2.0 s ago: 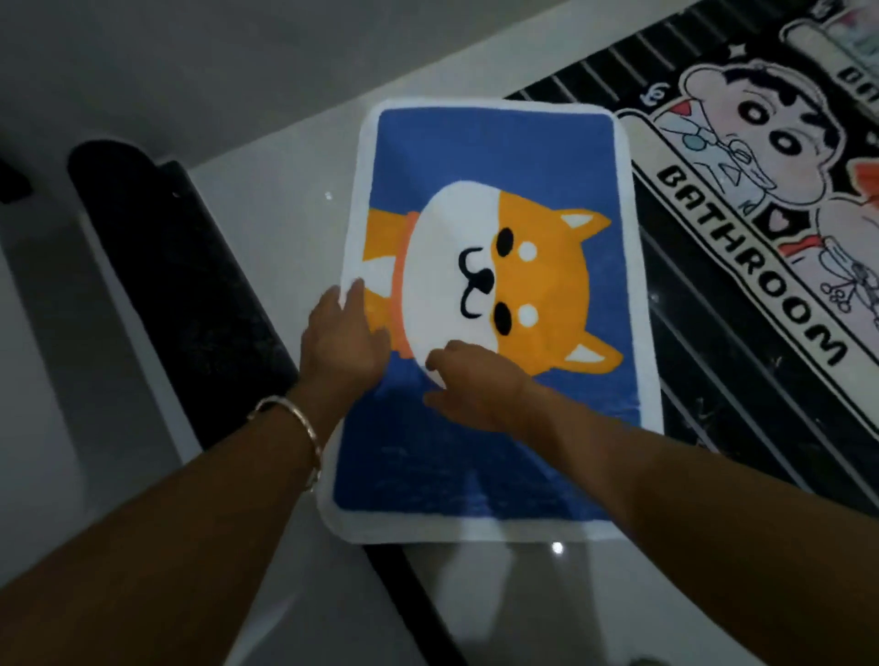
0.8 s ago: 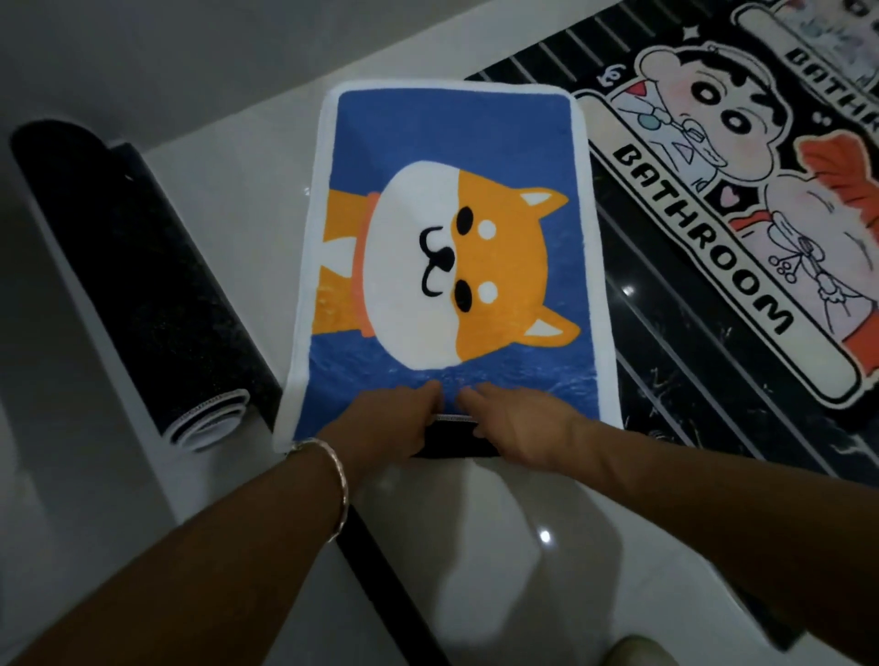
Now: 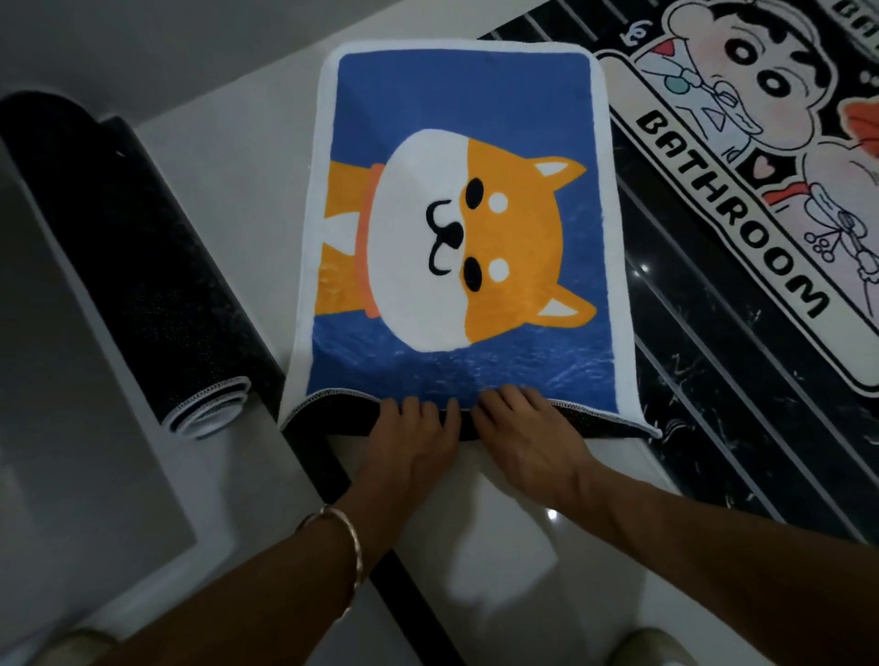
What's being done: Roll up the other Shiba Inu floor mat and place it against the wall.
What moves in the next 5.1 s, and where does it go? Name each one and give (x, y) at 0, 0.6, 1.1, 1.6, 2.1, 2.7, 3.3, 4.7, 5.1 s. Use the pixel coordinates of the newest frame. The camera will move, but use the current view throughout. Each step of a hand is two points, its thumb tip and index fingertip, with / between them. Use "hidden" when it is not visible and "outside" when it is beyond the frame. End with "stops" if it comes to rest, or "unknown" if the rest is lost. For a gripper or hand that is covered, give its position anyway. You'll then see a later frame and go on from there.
blue Shiba Inu floor mat with black backing: (464, 247) (465, 252) (473, 280) (472, 283) (468, 282) (470, 280) (468, 279) (457, 292) (455, 302)
left hand: (438, 425)/(446, 383) (419, 457)/(427, 418) (452, 439)/(448, 455) (453, 447)/(453, 443) (458, 430)/(464, 408) (451, 427)/(461, 403) (450, 415)/(456, 396) (450, 431)/(457, 397) (455, 447)/(455, 422)
right hand: (495, 434)/(496, 430) (529, 466)/(510, 437) (525, 472)/(503, 426) (517, 457)/(504, 425) (518, 442)/(501, 413) (513, 437)/(502, 410) (522, 430)/(510, 402) (530, 431)/(511, 394) (529, 441)/(505, 396)

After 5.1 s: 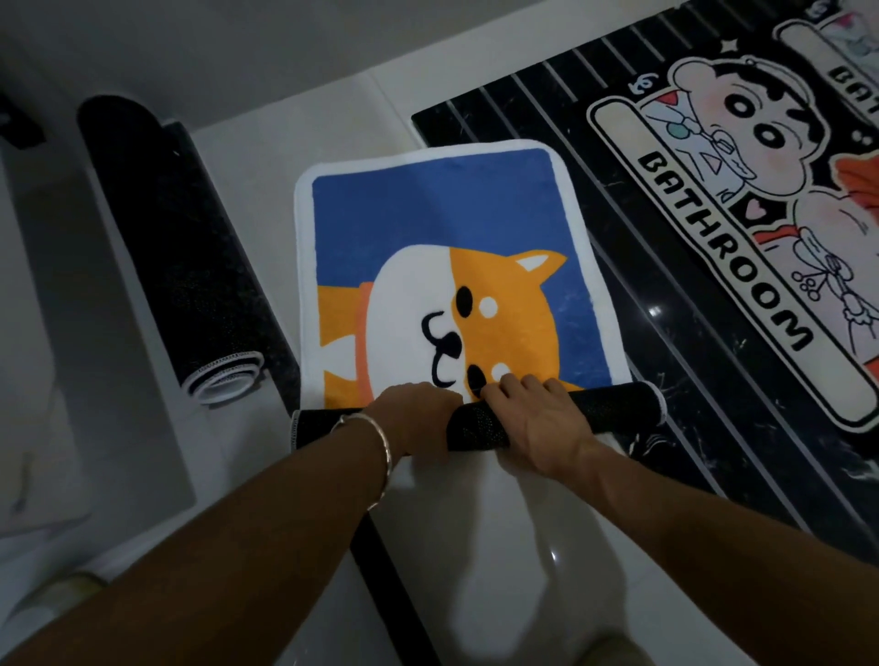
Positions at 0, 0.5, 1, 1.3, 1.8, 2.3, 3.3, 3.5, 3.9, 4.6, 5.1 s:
blue Shiba Inu floor mat with black backing: (456, 305) (458, 306) (463, 306) (464, 310) (470, 322) (471, 325) (486, 345) (504, 344) (520, 373) stops
left hand: (444, 438)/(447, 416) (442, 421)/(451, 387) (439, 412)/(454, 371) (446, 415)/(449, 380) (448, 410)/(459, 371) (454, 416)/(463, 373) (466, 423)/(468, 387) (476, 407)/(491, 367) (500, 450)/(504, 409) (502, 439)/(509, 376) (522, 460)/(500, 401)
right hand: (514, 440)/(496, 396) (506, 420)/(488, 376) (490, 441)/(480, 392) (496, 432)/(488, 386) (503, 429)/(490, 385) (501, 433)/(488, 379) (499, 446)/(492, 391) (510, 448)/(511, 394) (543, 465)/(528, 401) (541, 453)/(531, 393) (543, 457)/(526, 397)

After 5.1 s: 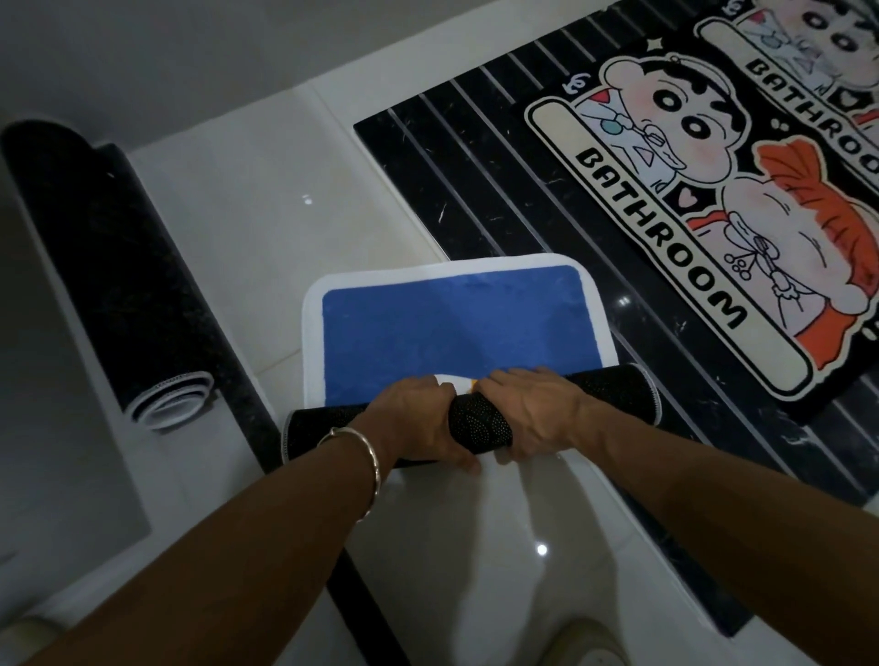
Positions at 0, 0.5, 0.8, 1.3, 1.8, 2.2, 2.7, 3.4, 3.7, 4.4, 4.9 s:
blue Shiba Inu floor mat with black backing: (467, 373) (458, 367) (452, 365) (446, 371) (448, 384) (447, 387) (438, 372) (324, 262) (279, 226) (176, 211) (181, 212)
left hand: (477, 457)/(455, 401) (454, 428)/(442, 393) (449, 416)/(459, 350) (439, 418)/(441, 352) (432, 420)/(440, 354) (444, 409)/(450, 346) (408, 373)/(371, 294) (356, 238)/(352, 238) (310, 196)/(301, 201) (227, 183)/(153, 176) (229, 189)/(148, 204)
right hand: (499, 451)/(480, 394) (492, 430)/(476, 363) (487, 426)/(472, 366) (477, 416)/(474, 361) (467, 427)/(463, 366) (457, 422)/(461, 359) (444, 399)/(466, 365) (324, 288)/(332, 260) (309, 270)/(322, 229) (220, 254)/(211, 213) (207, 245)/(209, 203)

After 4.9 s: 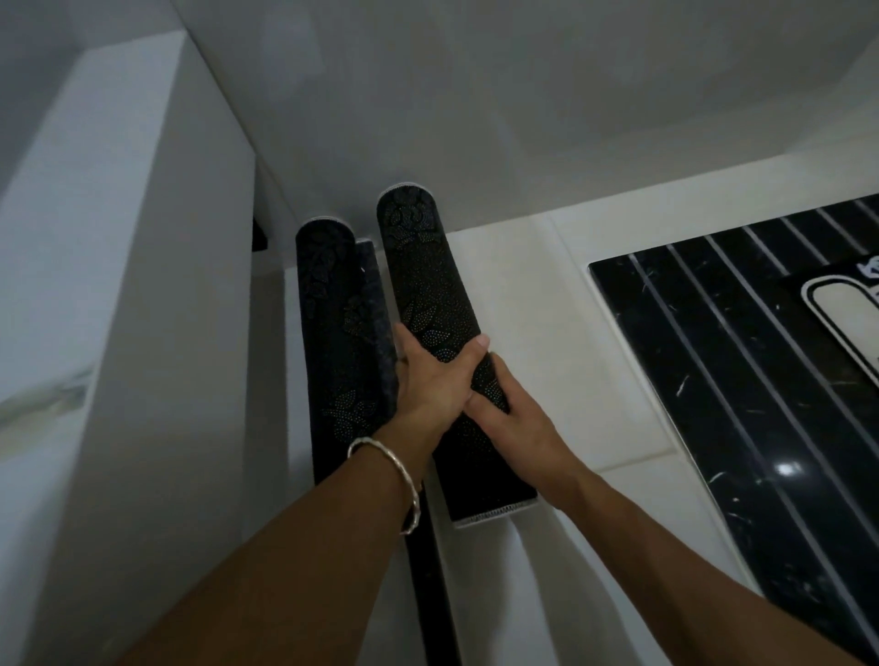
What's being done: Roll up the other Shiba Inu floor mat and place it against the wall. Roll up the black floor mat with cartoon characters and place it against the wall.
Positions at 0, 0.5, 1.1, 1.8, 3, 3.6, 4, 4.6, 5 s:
blue Shiba Inu floor mat with black backing: (450, 354) (447, 356) (428, 360) (420, 355) (418, 287) stops
left hand: (490, 331)/(399, 316) (472, 336)/(396, 316) (454, 350)/(400, 319) (451, 357)/(411, 306) outside unknown
right hand: (458, 388)/(467, 340) (457, 389)/(465, 346) (447, 395)/(457, 353) (438, 411)/(457, 358) outside unknown

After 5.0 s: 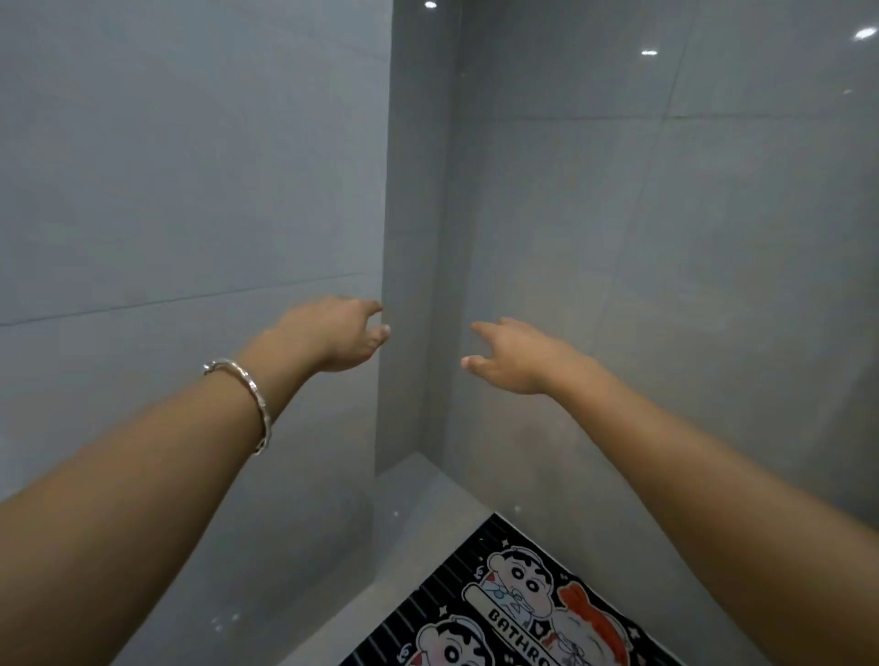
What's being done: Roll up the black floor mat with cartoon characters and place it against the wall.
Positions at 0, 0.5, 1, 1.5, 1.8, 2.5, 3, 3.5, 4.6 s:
black cartoon BATHROOM floor mat: (460, 650) (460, 650) (460, 650) (460, 650) (460, 650) outside outside outside outside
left hand: (388, 325)/(378, 299) (481, 383)/(479, 368) (498, 462)/(489, 448) (473, 661)/(463, 664) outside outside outside outside outside
right hand: (461, 357)/(475, 326) (520, 405)/(535, 390) (538, 485)/(543, 470) outside outside outside outside outside outside

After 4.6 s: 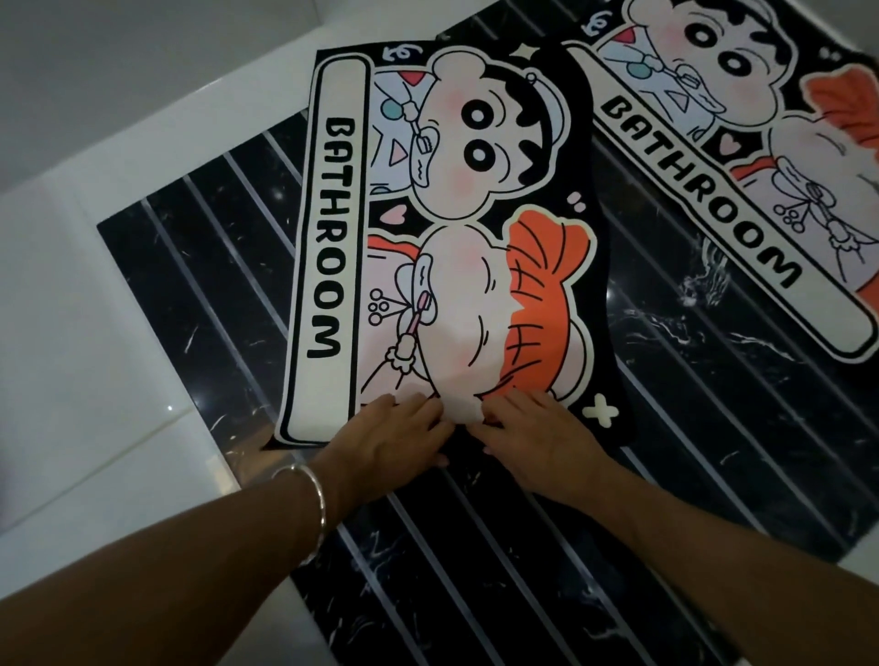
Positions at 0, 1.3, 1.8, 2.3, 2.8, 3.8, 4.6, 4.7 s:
left hand: (440, 459)/(443, 424) (425, 431)/(453, 381) (426, 397)/(428, 388) (432, 389)/(437, 375) (431, 392)/(439, 377) (433, 399)/(441, 383) (433, 387)/(439, 368) (434, 386)/(444, 363)
right hand: (499, 457)/(479, 429) (507, 470)/(492, 423) (495, 398)/(495, 386) (504, 406)/(494, 388) (500, 405)/(489, 377) (502, 404)/(493, 382) (501, 397)/(495, 380) (499, 396)/(495, 380)

